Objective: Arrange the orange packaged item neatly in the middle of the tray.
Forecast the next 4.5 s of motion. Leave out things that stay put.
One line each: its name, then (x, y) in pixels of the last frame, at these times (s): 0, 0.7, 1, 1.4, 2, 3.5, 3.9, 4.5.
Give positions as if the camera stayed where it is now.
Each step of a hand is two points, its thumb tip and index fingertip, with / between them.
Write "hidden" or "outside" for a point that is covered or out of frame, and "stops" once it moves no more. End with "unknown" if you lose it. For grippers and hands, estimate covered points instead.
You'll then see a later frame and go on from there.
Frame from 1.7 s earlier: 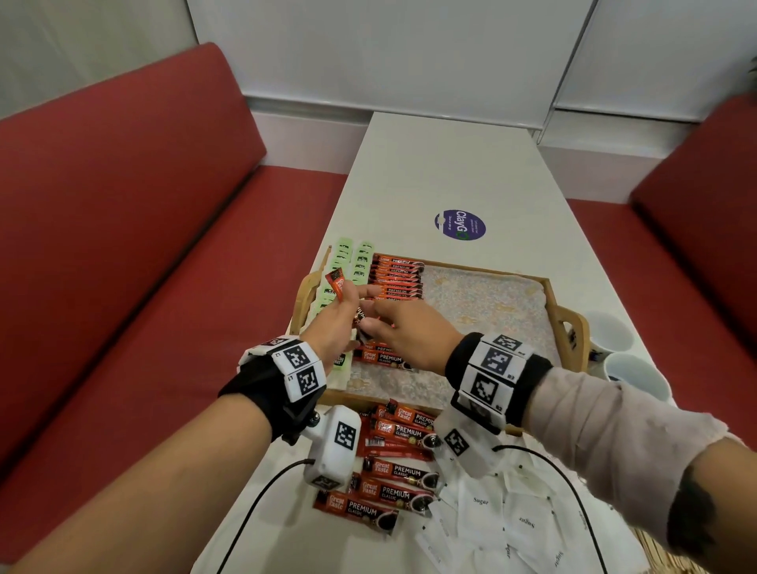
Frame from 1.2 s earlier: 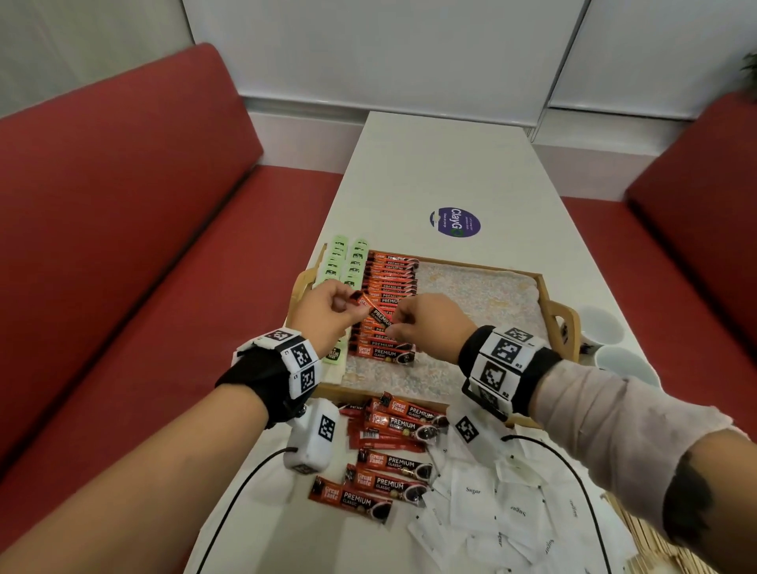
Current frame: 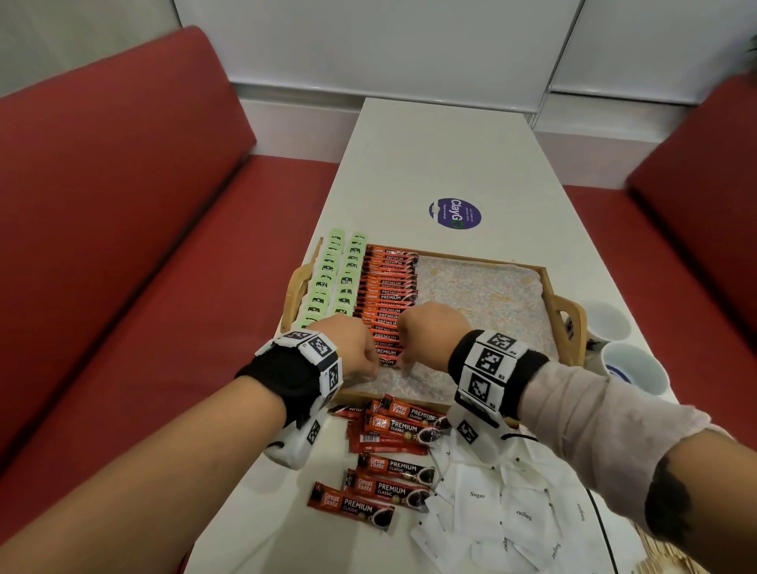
small bunch of orange coffee sachets: (378, 489) (378, 489) (378, 489) (378, 489) (359, 493) (339, 353) (323, 328) (330, 319)
left hand: (377, 369)/(376, 372) (380, 366)/(383, 369) (375, 381)/(375, 378) (359, 458)/(360, 441) (341, 508)/(336, 471) (354, 340)/(377, 344) (335, 302)/(353, 315) (349, 310)/(348, 308)
right hand: (399, 360)/(407, 345) (421, 366)/(418, 356) (413, 381)/(417, 371) (390, 456)/(417, 446) (373, 513)/(390, 462) (338, 373)/(340, 340) (371, 329)/(370, 327) (381, 326)/(394, 325)

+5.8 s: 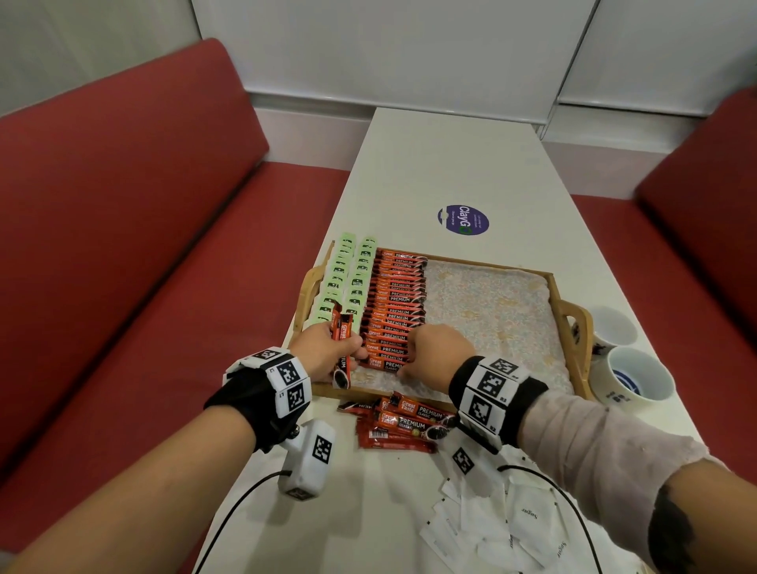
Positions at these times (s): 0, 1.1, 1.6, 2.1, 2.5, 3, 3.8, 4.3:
small bunch of orange coffee sachets: (342, 343) (353, 321) (327, 319) (327, 323) (340, 321) (369, 326) (386, 374) (384, 381)
orange coffee sachet: hidden (365, 325) (391, 365) (385, 373) (383, 375) (385, 373) stops
left hand: (362, 334)/(360, 338) (380, 317)/(377, 316) (355, 305)/(351, 314) (358, 314)/(354, 325) (366, 314)/(353, 337) (367, 313)/(379, 322) (359, 357)/(361, 354) (352, 360)/(355, 359)
right hand: (399, 369)/(410, 357) (369, 357)/(392, 362) (413, 383)/(421, 373) (416, 364)/(416, 360) (411, 364)/(408, 356) (363, 362)/(382, 353) (416, 385)/(422, 376) (419, 376)/(414, 373)

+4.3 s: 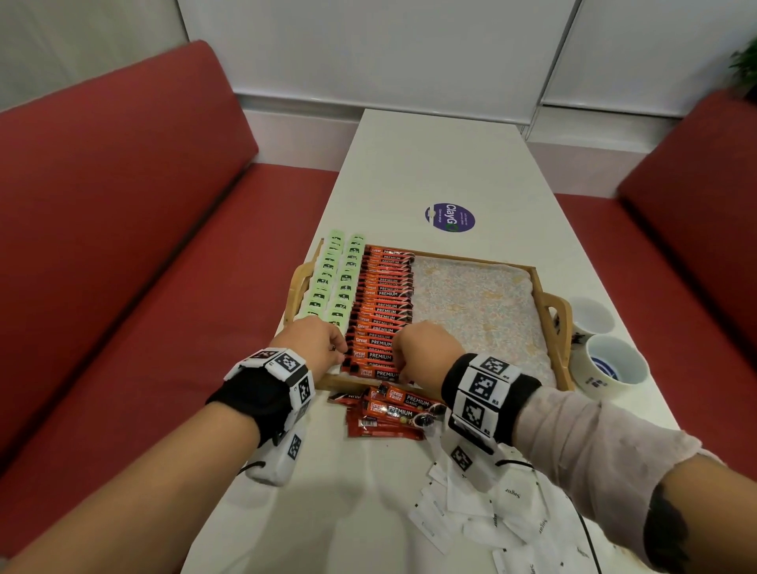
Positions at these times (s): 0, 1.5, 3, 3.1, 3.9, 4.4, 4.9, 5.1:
large bunch of orange coffee sachets: (389, 415) (375, 433) (355, 441) (354, 422) (353, 334) (340, 306) (324, 279) (329, 268)
orange coffee sachet: hidden hidden hidden hidden hidden (365, 296) (389, 248) (393, 244)
left hand: (341, 352)/(344, 351) (359, 438)/(354, 389) (348, 462)/(341, 417) (355, 441)/(333, 399) (361, 314)/(382, 319) (356, 280)/(365, 286) (344, 257)/(345, 263) (345, 250)/(346, 256)
right hand: (406, 366)/(401, 363) (398, 431)/(398, 401) (363, 458)/(378, 434) (365, 446)/(379, 434) (345, 372)/(359, 335) (364, 312)/(373, 306) (409, 262)/(405, 258) (412, 251)/(412, 249)

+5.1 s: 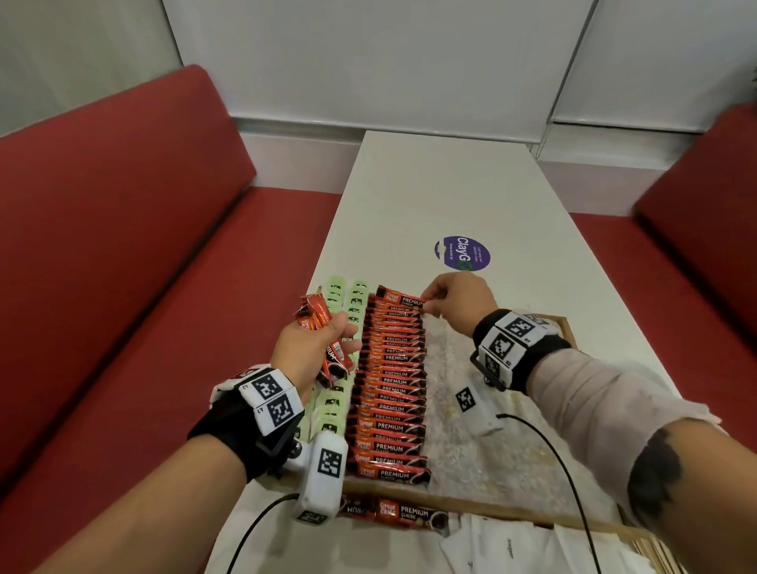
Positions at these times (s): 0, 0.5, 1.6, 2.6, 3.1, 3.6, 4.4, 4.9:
large bunch of orange coffee sachets: (325, 336) (341, 333) (342, 331) (343, 322) (335, 323) (334, 323) stops
orange coffee sachet: hidden hidden hidden (371, 295) (376, 305) (382, 285) (394, 317) (391, 315)
left hand: (345, 314)/(346, 320) (360, 311)/(362, 319) (359, 304)/(364, 320) (364, 299)/(368, 294) (359, 294)/(358, 305) (357, 302)/(353, 305) (350, 301)/(352, 309) (349, 305)/(351, 312)
right hand: (424, 307)/(423, 305) (411, 304)/(409, 302) (389, 299)/(397, 295) (375, 318)/(381, 318) (389, 300)/(386, 292) (375, 281)/(381, 295) (406, 318)/(407, 312) (397, 313)/(404, 308)

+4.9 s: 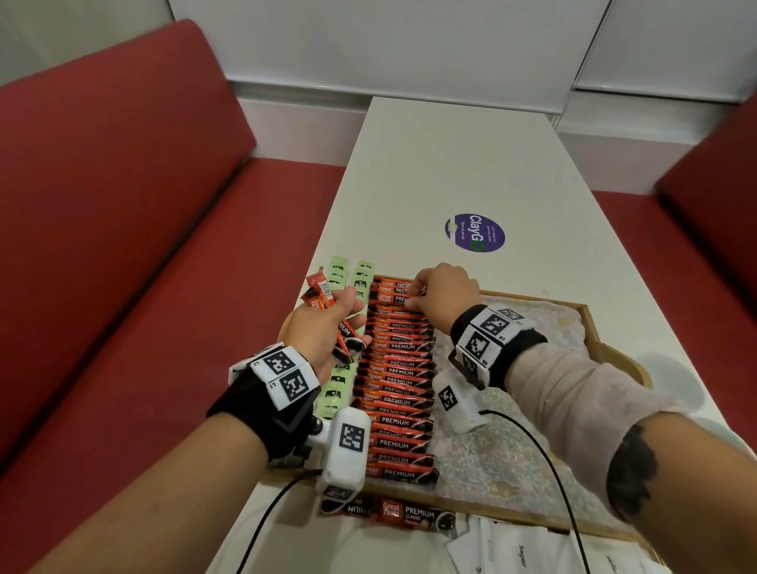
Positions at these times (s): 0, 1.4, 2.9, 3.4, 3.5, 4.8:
large bunch of orange coffee sachets: (334, 315) (332, 306) (337, 316) (339, 317) (339, 317) (340, 300)
orange coffee sachet: hidden (349, 322) (404, 290) (405, 290) (404, 290) hidden
left hand: (352, 289)/(354, 296) (360, 264)/(347, 299) (349, 295)/(348, 298) (352, 295)/(351, 298) (351, 294)/(352, 298) (361, 283)/(373, 280)
right hand: (404, 298)/(412, 292) (345, 347)/(365, 344) (431, 303)/(429, 304) (431, 304)/(433, 302) (430, 303)/(431, 300) (383, 320)/(384, 312)

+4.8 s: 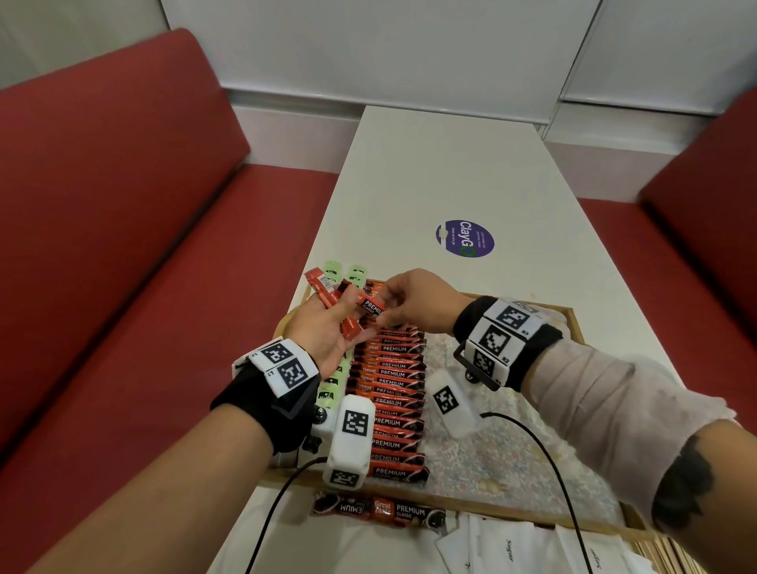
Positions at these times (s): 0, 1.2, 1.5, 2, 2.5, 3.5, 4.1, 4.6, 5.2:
large bunch of orange coffee sachets: (332, 303) (323, 308) (328, 301) (345, 299) (357, 298) (392, 308) (390, 319) stops
orange coffee sachet: (368, 303) (387, 319) stops
orange coffee sachet: (403, 512) (403, 512) (403, 512) (403, 512) (403, 512) (403, 512) (403, 512) (403, 512) (381, 517)
left hand: (353, 286)/(365, 283) (325, 286)/(344, 293) (317, 277)/(346, 287) (335, 280)/(361, 278) (342, 287)/(344, 287) (347, 307)/(347, 293) (359, 333)/(357, 319) (352, 452)/(350, 452) (343, 515)/(352, 480)
right hand: (375, 323)/(376, 315) (405, 323)/(403, 316) (377, 308)/(387, 309) (356, 312)/(360, 299) (376, 302)/(376, 299) (405, 333)/(414, 325) (406, 348)/(419, 335) (401, 474)/(404, 467) (415, 532)/(416, 536)

